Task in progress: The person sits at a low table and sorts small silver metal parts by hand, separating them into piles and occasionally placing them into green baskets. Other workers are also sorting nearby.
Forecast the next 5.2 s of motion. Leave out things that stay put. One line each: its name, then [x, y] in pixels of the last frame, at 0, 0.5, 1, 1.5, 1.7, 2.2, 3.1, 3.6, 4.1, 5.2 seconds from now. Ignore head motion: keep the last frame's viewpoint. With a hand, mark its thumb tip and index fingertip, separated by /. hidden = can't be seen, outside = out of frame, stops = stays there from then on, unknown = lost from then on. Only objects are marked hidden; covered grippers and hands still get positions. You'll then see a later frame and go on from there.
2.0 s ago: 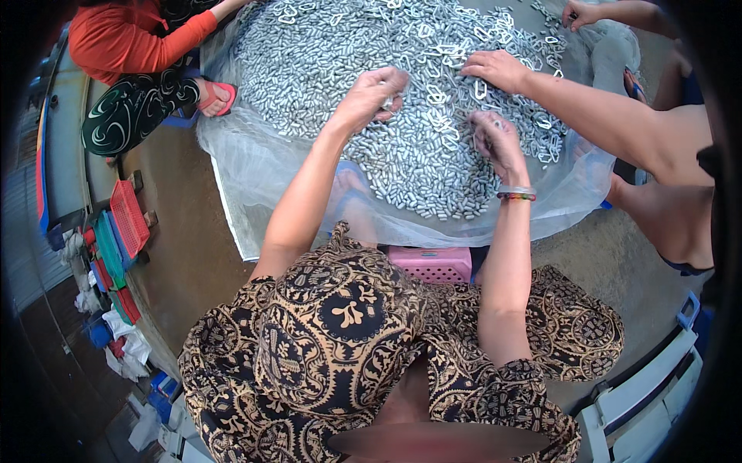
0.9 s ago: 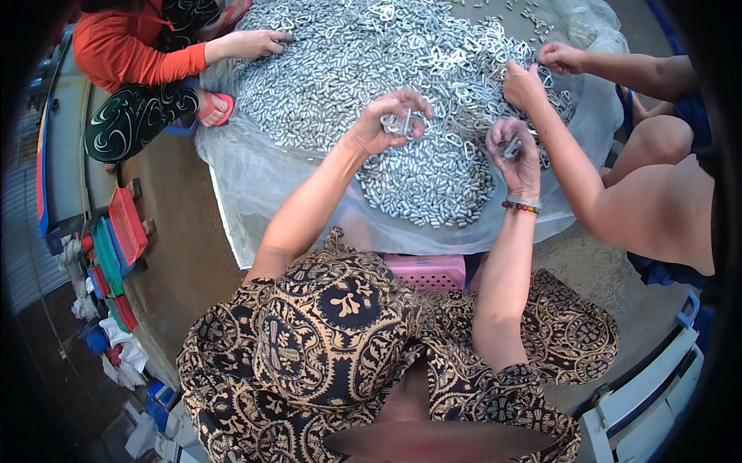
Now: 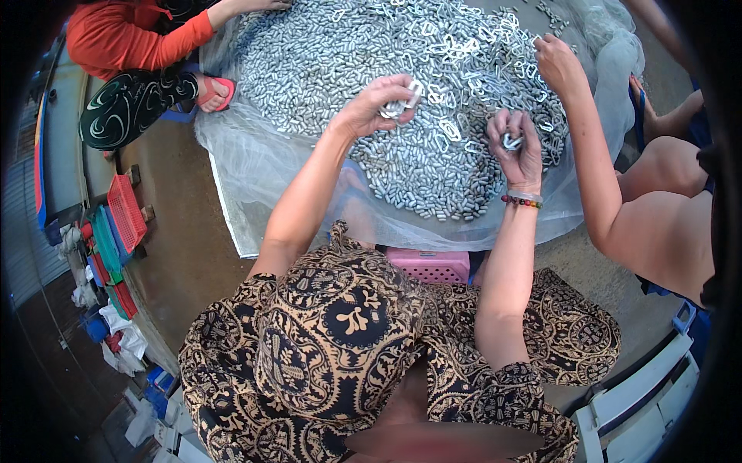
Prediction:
bunch of silver metal loops: [400, 102] [422, 97] [439, 94] hidden hidden hidden hidden hidden hidden hidden
bunch of silver metal loops: [511, 140] [505, 131] [499, 123] [481, 135] [482, 133] hidden hidden hidden hidden hidden
left hand: [409, 93]/[415, 97] [452, 140]/[447, 126] [440, 99]/[436, 97] [475, 140]/[484, 120] [482, 128]/[490, 112] [392, 114]/[397, 108] [385, 102]/[388, 95] [382, 95]/[391, 90] [387, 102]/[384, 99] [398, 99]/[389, 96]
right hand: [525, 110]/[511, 125] [463, 131]/[470, 123] [494, 121]/[500, 114] [487, 109]/[469, 97] [488, 109]/[469, 96] outside [459, 156]/[469, 143] [451, 136]/[465, 103] [430, 109]/[423, 94] [422, 105]/[426, 103]

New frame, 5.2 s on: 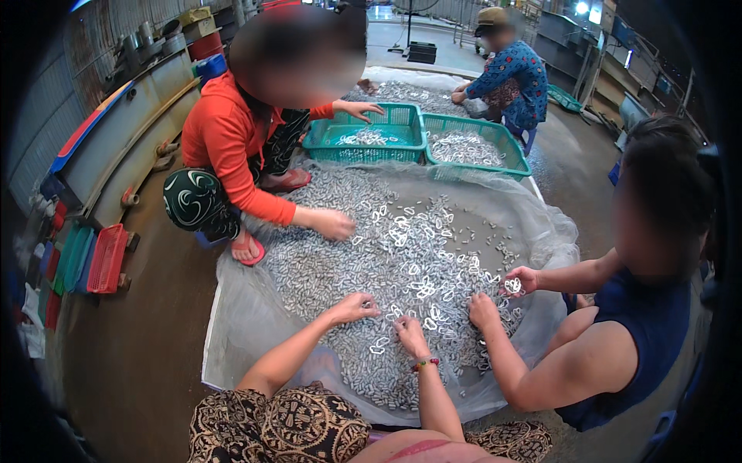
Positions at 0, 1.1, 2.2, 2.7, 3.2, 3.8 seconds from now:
bunch of silver metal loops: hidden hidden [431, 328] [441, 329] [451, 330] hidden
left hand: [380, 314]/[374, 311] [384, 334]/[386, 327] [380, 328]/[382, 313] [368, 292]/[369, 306] [385, 341]/[382, 336] [400, 319]/[407, 313]
right hand: [394, 323]/[398, 321] [418, 339]/[422, 328] [434, 315]/[432, 315] [406, 339]/[412, 332] [457, 318]/[449, 316] [440, 315]/[443, 311]

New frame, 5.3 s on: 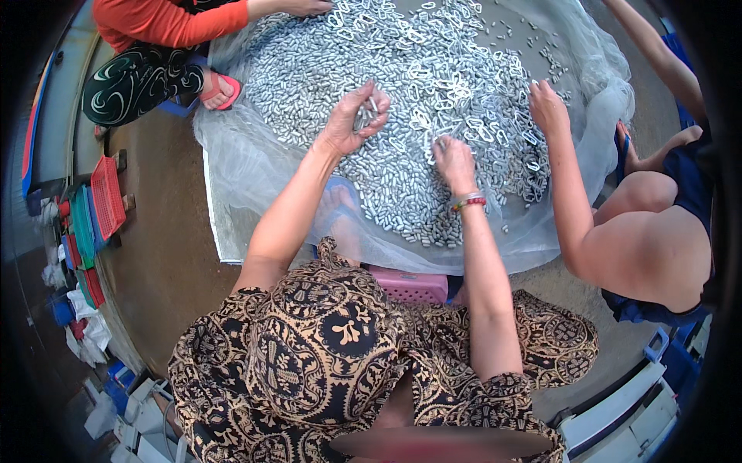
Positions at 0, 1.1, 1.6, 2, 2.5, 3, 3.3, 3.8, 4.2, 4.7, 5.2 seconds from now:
bunch of silver metal loops: [366, 112] [369, 125] [373, 136] [376, 143] hidden hidden hidden hidden hidden hidden hidden
bunch of silver metal loops: hidden [478, 151] [468, 150] [461, 150] [470, 145] [442, 124] [427, 113] hidden hidden hidden hidden
left hand: [374, 88]/[380, 105] [362, 87]/[385, 117] [403, 147]/[399, 134] [396, 124]/[397, 133] [411, 155]/[413, 143] [464, 156]/[460, 143] [391, 107]/[387, 103] [421, 169]/[433, 152] [426, 134]/[439, 128] [413, 118]/[422, 95] [379, 82]/[390, 78]
right hand: [435, 147]/[440, 144] [487, 140]/[477, 139] [434, 163]/[443, 153] [454, 140]/[457, 143] [485, 130]/[468, 115] [461, 130]/[444, 119] [442, 92]/[430, 84] outside [513, 146]/[541, 136] [442, 139]/[462, 116] [473, 94]/[466, 98]

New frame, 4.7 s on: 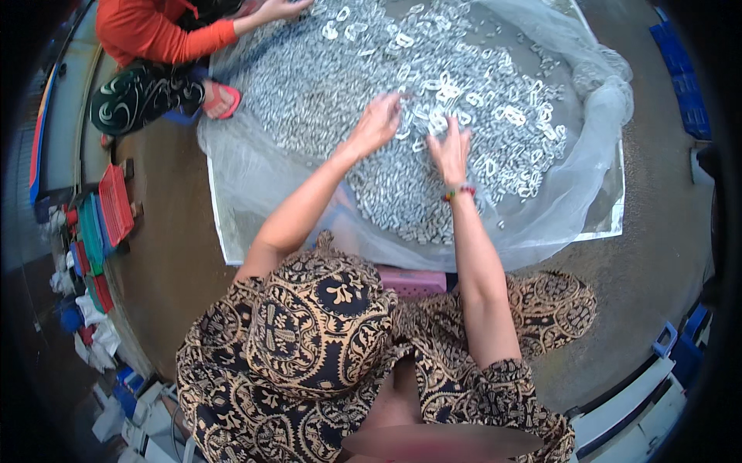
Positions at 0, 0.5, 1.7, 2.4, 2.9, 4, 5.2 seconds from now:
left hand: [398, 117]/[406, 95] [361, 84]/[372, 80] [373, 127]/[369, 115] [334, 95]/[339, 84] [350, 108]/[346, 105] [336, 93]/[340, 91] [371, 107]/[366, 104]
right hand: [428, 136]/[447, 113] [453, 91]/[447, 95] [432, 125]/[424, 119] [415, 149]/[416, 142] [381, 141]/[382, 134] [409, 141]/[409, 119] [421, 123]/[425, 120]

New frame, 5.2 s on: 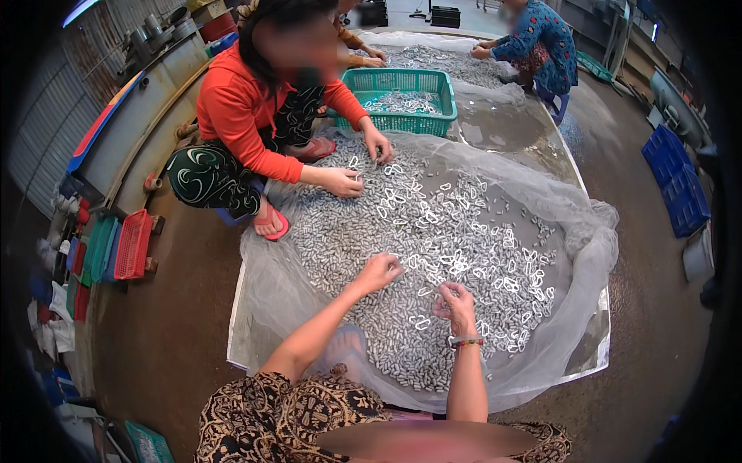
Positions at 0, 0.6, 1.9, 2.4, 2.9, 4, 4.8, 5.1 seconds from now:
bunch of silver metal loops: hidden [369, 243] [381, 267] hidden hidden hidden hidden [391, 279]
left hand: [400, 270]/[396, 266] [384, 244]/[383, 219] [391, 249]/[393, 251] [408, 277]/[407, 272] [415, 290]/[408, 285] [413, 287]/[417, 281] [409, 278]/[413, 275] [386, 251]/[388, 274]
right hand: [439, 289]/[442, 287] [473, 270]/[464, 282] [426, 302]/[436, 294] [486, 281]/[480, 286] [425, 283]/[422, 285] [429, 287]/[425, 295] [441, 321]/[443, 306] [458, 297]/[458, 298]

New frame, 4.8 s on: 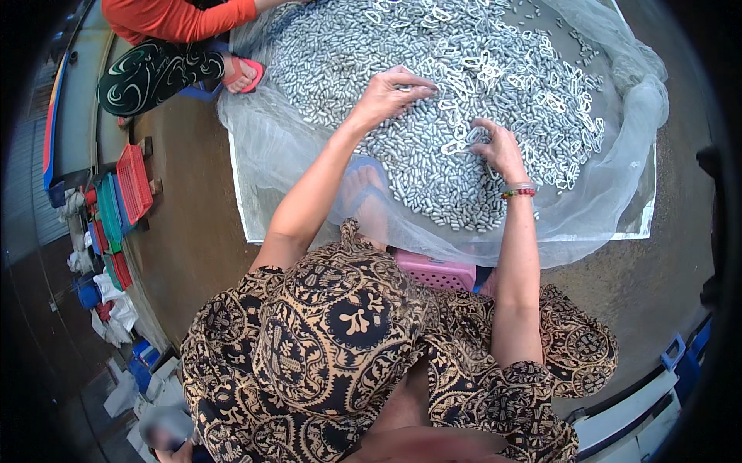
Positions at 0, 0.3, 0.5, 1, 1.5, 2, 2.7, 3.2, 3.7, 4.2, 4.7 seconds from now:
bunch of silver metal loops: hidden [400, 97] [414, 111] hidden hidden hidden hidden hidden hidden hidden hidden
bunch of silver metal loops: hidden hidden [513, 136] [514, 144] [515, 153] [519, 138] [494, 134] [476, 132] [466, 78] hidden hidden
left hand: [426, 93]/[431, 88] [384, 59]/[394, 90] [430, 90]/[435, 99] [446, 111]/[448, 102] [448, 118]/[450, 108] [464, 94]/[460, 96] [434, 144]/[431, 129] [468, 111]/[474, 102] [415, 76]/[413, 70] [438, 99]/[448, 83] [430, 105]/[429, 83]
right hand: [475, 146]/[475, 127] [494, 116]/[493, 118] [514, 124]/[514, 115] [491, 171]/[506, 166] [513, 130]/[501, 116] [524, 119]/[508, 117] [464, 153]/[472, 147] [493, 117]/[477, 108] [479, 64]/[463, 53] [453, 29]/[464, 9] [476, 127]/[476, 124]

